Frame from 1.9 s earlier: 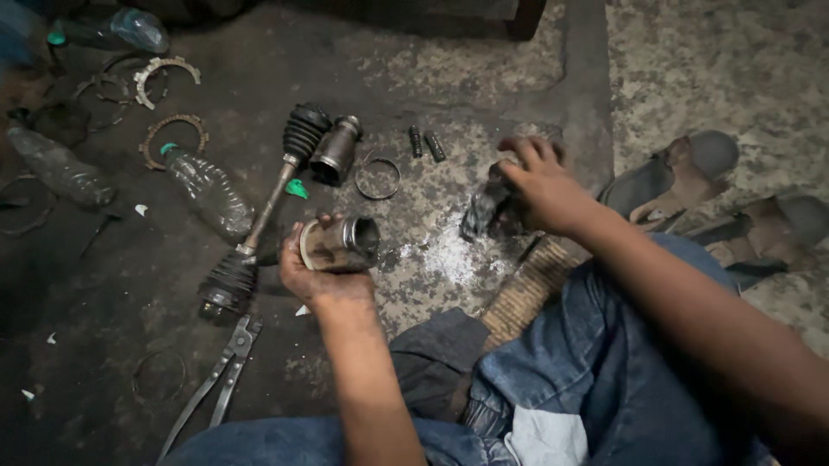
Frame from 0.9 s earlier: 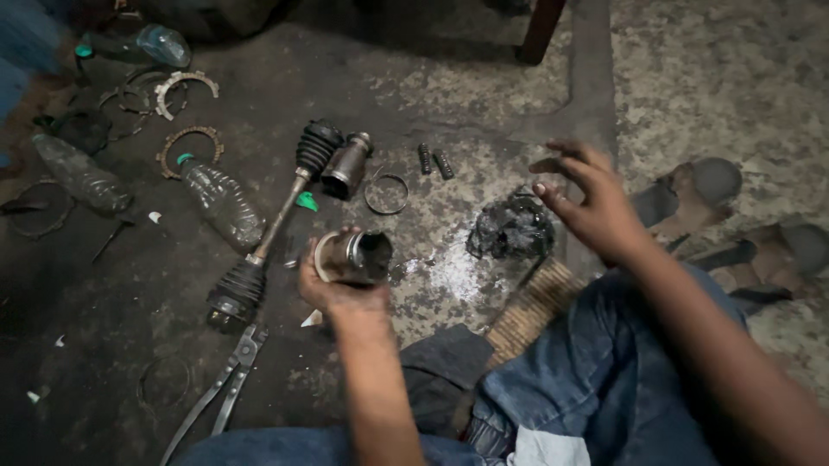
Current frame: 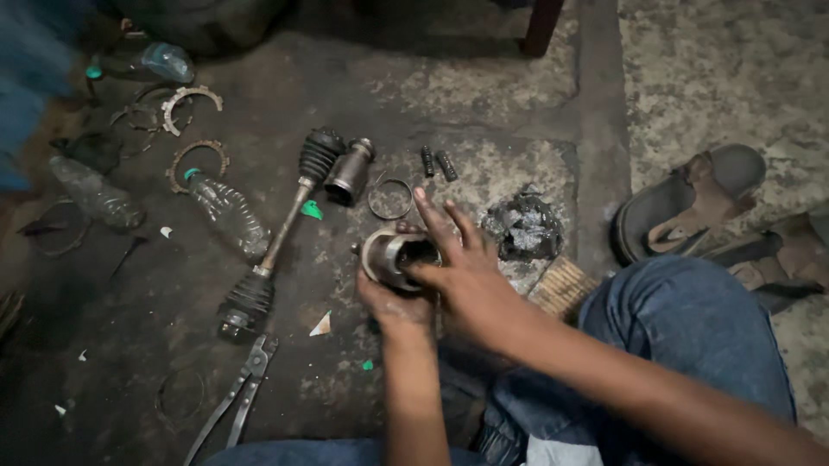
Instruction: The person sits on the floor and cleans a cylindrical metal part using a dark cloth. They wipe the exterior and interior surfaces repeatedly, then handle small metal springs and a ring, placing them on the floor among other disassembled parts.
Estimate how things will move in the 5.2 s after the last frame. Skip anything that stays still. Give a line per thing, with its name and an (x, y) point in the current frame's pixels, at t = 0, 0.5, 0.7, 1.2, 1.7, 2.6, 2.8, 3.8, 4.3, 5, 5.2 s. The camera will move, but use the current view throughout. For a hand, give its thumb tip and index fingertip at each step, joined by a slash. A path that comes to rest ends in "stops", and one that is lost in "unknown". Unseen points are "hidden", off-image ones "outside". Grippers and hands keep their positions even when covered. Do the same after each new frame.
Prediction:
cylindrical metal CV joint housing: (394, 259) (407, 260) (387, 258) (408, 255) (404, 253) (392, 238) (401, 239) (377, 249) (382, 249) (389, 251) (390, 256)
crumpled dark greasy cloth: (523, 227) (523, 227) (523, 227) (523, 227) (523, 227) (523, 227) (523, 227) (523, 227) (510, 226) (492, 227) (494, 231)
left hand: (361, 249)/(390, 229) (363, 247)/(389, 229) (359, 254)/(380, 233) (367, 249)/(397, 228) (369, 254)/(390, 231) (353, 256)/(370, 227) (354, 247)/(378, 223) (334, 259)/(350, 236) (337, 257)/(353, 234) (345, 255)/(363, 233) (344, 256)/(363, 235)
right hand: (441, 290)/(408, 273) (466, 269)/(417, 254) (488, 278)/(425, 252) (461, 271)/(420, 247) (456, 299)/(424, 251) (471, 272)/(452, 196) (460, 277)/(429, 225) (546, 254)/(524, 215) (530, 240)/(530, 217) (487, 227)/(497, 211) (490, 226)/(495, 206)

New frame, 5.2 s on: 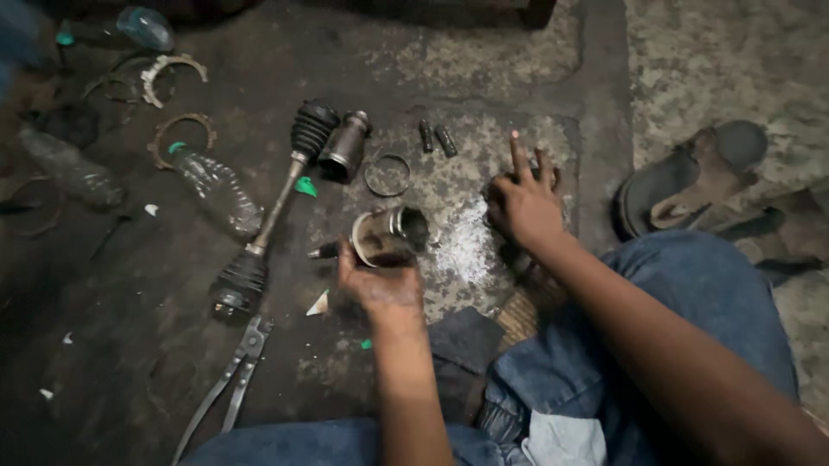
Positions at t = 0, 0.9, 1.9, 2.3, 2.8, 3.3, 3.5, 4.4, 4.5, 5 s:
cylindrical metal CV joint housing: (389, 237) (380, 236) (406, 250) (417, 237) (403, 240) (416, 245) (405, 253) (360, 270) (358, 257) (380, 250)
crumpled dark greasy cloth: (500, 210) (542, 202) stops
left hand: (340, 237)/(360, 215) (333, 238)/(352, 216) (356, 222)/(392, 210) (368, 220)/(402, 209) (350, 222)/(385, 207) (376, 225)/(390, 207) (359, 235)/(376, 214) (307, 257)/(338, 228) (307, 255)/(338, 227) (331, 237)/(376, 207)
right hand: (491, 204)/(497, 184) (511, 189)/(506, 130) (495, 263)/(463, 222) (473, 260)/(419, 250) (491, 259)/(448, 226) (480, 259)/(444, 248) (467, 301)/(427, 257) (497, 293)/(466, 255) (500, 273)/(461, 233) (482, 274)/(458, 236)

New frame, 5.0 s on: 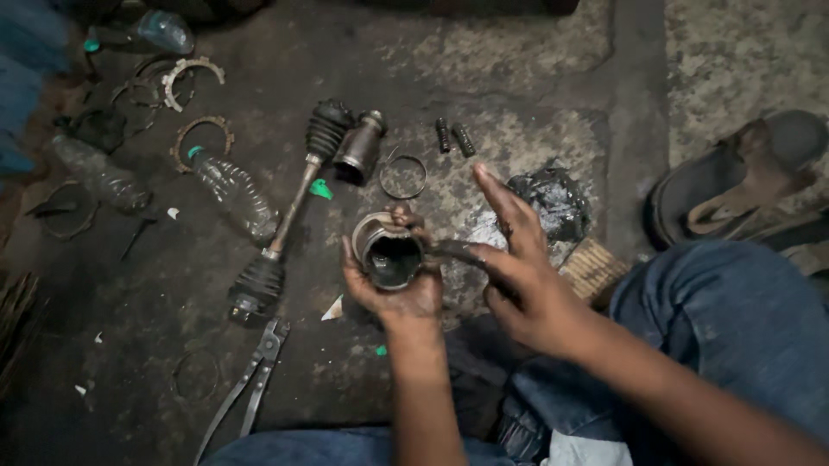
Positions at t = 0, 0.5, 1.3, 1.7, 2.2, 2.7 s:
cylindrical metal CV joint housing: (390, 252) (429, 244) (433, 239) (395, 246) (399, 242) (400, 242)
crumpled dark greasy cloth: (551, 203) (551, 203) (551, 203) (533, 208) (526, 206) (526, 210)
left hand: (341, 238)/(387, 208) (385, 220)/(415, 210) (405, 208)/(406, 203) (348, 224)/(367, 217) (356, 222)/(371, 216) (356, 218)/(372, 213)
right hand: (491, 280)/(462, 242) (482, 241)/(445, 241) (474, 263)/(460, 255) (545, 246)/(515, 217) (548, 225)/(523, 196) (559, 236)/(560, 189)

